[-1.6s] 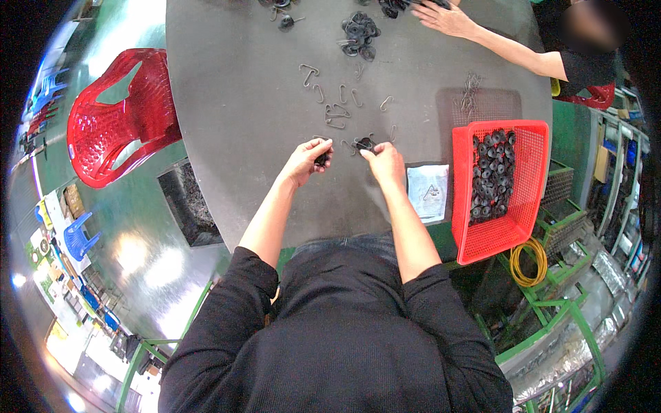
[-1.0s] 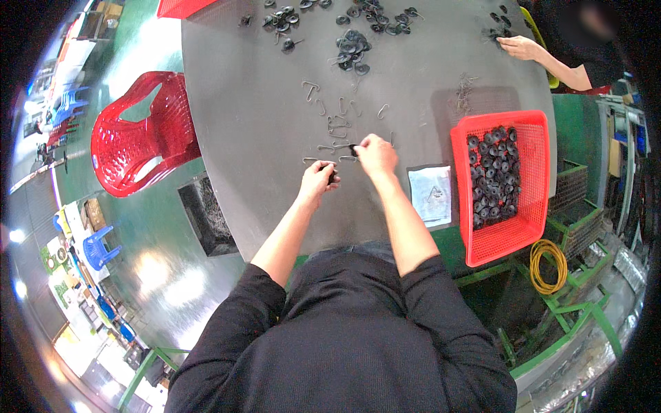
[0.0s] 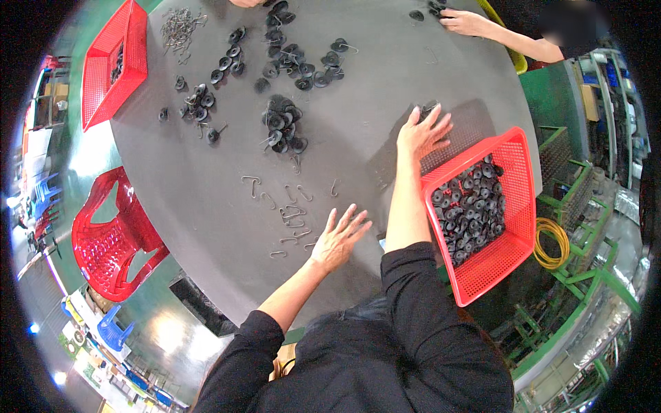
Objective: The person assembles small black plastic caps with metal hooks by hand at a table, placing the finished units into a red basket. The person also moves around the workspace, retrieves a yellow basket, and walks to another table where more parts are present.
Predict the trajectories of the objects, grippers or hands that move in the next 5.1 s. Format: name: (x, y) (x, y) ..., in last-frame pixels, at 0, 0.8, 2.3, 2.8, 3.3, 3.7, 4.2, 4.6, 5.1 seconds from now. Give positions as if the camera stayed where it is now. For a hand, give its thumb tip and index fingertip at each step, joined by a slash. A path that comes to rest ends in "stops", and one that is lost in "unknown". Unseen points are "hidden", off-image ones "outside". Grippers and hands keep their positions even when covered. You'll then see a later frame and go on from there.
small bunch of metal hooks: (426, 114) (293, 232) stops
bunch of black caps with hooks: (282, 124) (284, 119) (292, 185) stops
left hand: (345, 238)/(363, 219) (279, 115)/(272, 111) (270, 192)/(269, 190) (283, 179)/(274, 174) (335, 147)/(332, 137) (295, 145)/(288, 134) (281, 177)/(283, 150) (261, 167)/(258, 155) (289, 168)/(283, 166)
right hand: (414, 111)/(439, 108) (292, 116)/(291, 100) (338, 180)/(341, 169) (366, 183)/(366, 175) (369, 173)/(366, 172) (341, 177)/(345, 170) (292, 187)/(293, 173) (309, 187)/(317, 183) (326, 180)/(328, 164)

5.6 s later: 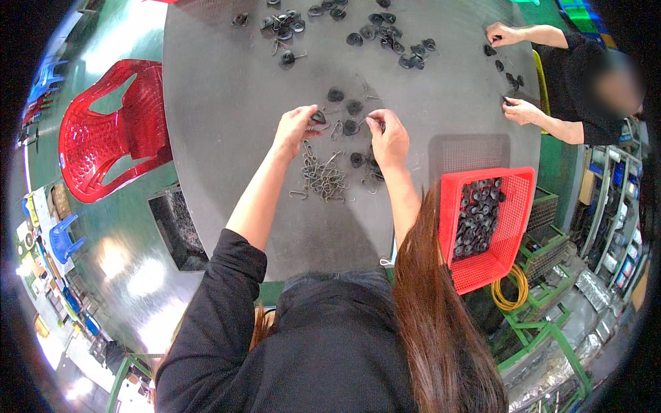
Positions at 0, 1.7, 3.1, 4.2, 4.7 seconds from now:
left hand: (317, 107)/(322, 112) (477, 191)/(469, 179) (363, 154)/(360, 148) (377, 189)/(388, 171) (348, 112)/(337, 87)
right hand: (359, 125)/(366, 121) (490, 205)/(488, 206) (391, 171)/(392, 164) (472, 199)/(465, 194) (497, 157)/(508, 148)

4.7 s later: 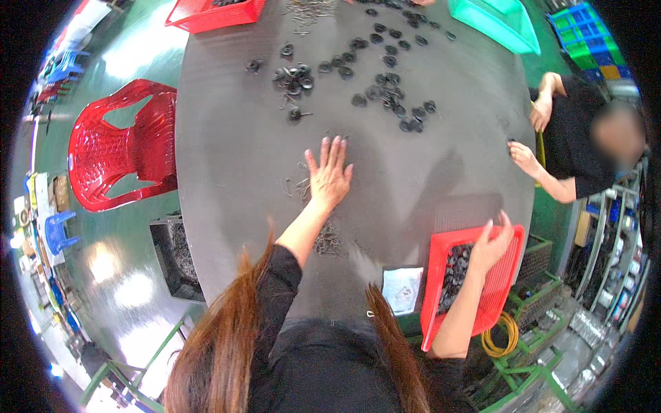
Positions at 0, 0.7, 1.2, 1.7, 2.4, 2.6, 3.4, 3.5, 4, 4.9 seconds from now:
bunch of black caps with hooks: (293, 80) (278, 76) (360, 202) stops
left hand: (348, 171)/(341, 146) (268, 192)/(259, 170) (264, 177)/(260, 165) (318, 111)/(318, 103) (321, 159)/(317, 160) (328, 169)/(325, 170) (350, 166)/(351, 157) (345, 164)/(345, 155) (354, 175)/(354, 167) (359, 179)/(364, 184)
right hand: (487, 221)/(499, 211) (264, 96)/(258, 77) (346, 130)/(340, 120) (354, 93)/(352, 89) (385, 145)/(384, 146) (359, 169)/(363, 167) (390, 170)/(392, 165) (376, 166)/(380, 161) (392, 196)/(395, 192) (386, 182)/(386, 182)

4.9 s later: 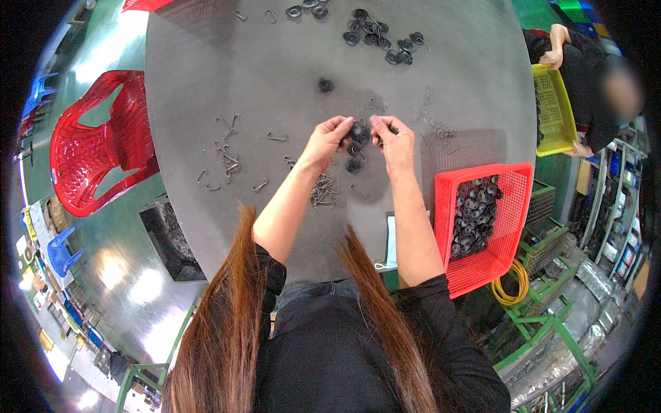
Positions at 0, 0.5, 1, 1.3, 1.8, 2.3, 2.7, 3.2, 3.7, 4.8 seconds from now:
black plastic cap: (325, 85) (327, 86) (310, 110) (303, 146) hidden hidden hidden hidden hidden hidden
left hand: (347, 118)/(354, 124) (336, 89)/(319, 79) (312, 107)/(309, 104) (317, 124)/(313, 132) (350, 156)/(352, 146) (326, 152)/(322, 151) (433, 185)/(426, 177) (354, 142)/(346, 129) (345, 153)/(348, 144) (270, 130)/(256, 109)
right hand: (378, 117)/(378, 118) (377, 142)/(378, 141) (360, 161)/(367, 157) (360, 161)/(365, 161) (360, 164)/(365, 163) (345, 165)/(357, 156) (417, 214)/(424, 213) (449, 188)/(462, 175) (353, 151)/(357, 144) (416, 60)/(413, 54)

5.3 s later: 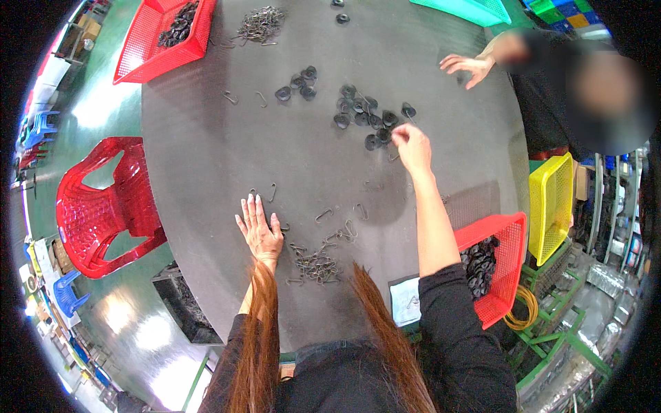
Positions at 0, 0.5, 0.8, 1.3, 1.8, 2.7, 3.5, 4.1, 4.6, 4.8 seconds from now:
left hand: (272, 216)/(256, 197) (271, 217)/(255, 198) (272, 215)/(257, 197) (298, 160)/(292, 149) (301, 157)/(301, 152) (288, 157)/(289, 149) (353, 155)/(349, 145) (337, 139)/(332, 138) (313, 156)/(314, 157) (303, 157)/(302, 156)
right hand: (390, 136)/(395, 133) (339, 120)/(342, 117) (354, 150)/(358, 146) (365, 173)/(367, 174) (340, 135)/(344, 131) (346, 133)/(349, 129) (383, 167)/(390, 153) (365, 155)/(375, 146) (346, 129)/(356, 123) (341, 128)/(349, 128)

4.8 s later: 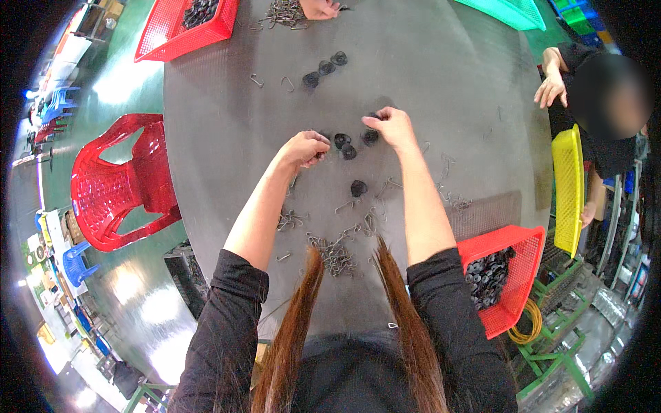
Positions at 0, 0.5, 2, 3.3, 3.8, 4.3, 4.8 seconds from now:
large pile of metal hooks: (284, 12) (284, 12) (284, 12) (284, 12) (284, 12) (286, 17) (270, 101)
left hand: (328, 147)/(327, 146) (344, 145)/(339, 136) (424, 245)/(418, 234) unknown
right hand: (369, 121)/(377, 121) (367, 144)/(378, 134) (451, 250)/(459, 241) (461, 288)/(469, 280) (349, 160)/(348, 146) (310, 14)/outside (263, 87)/(258, 83)

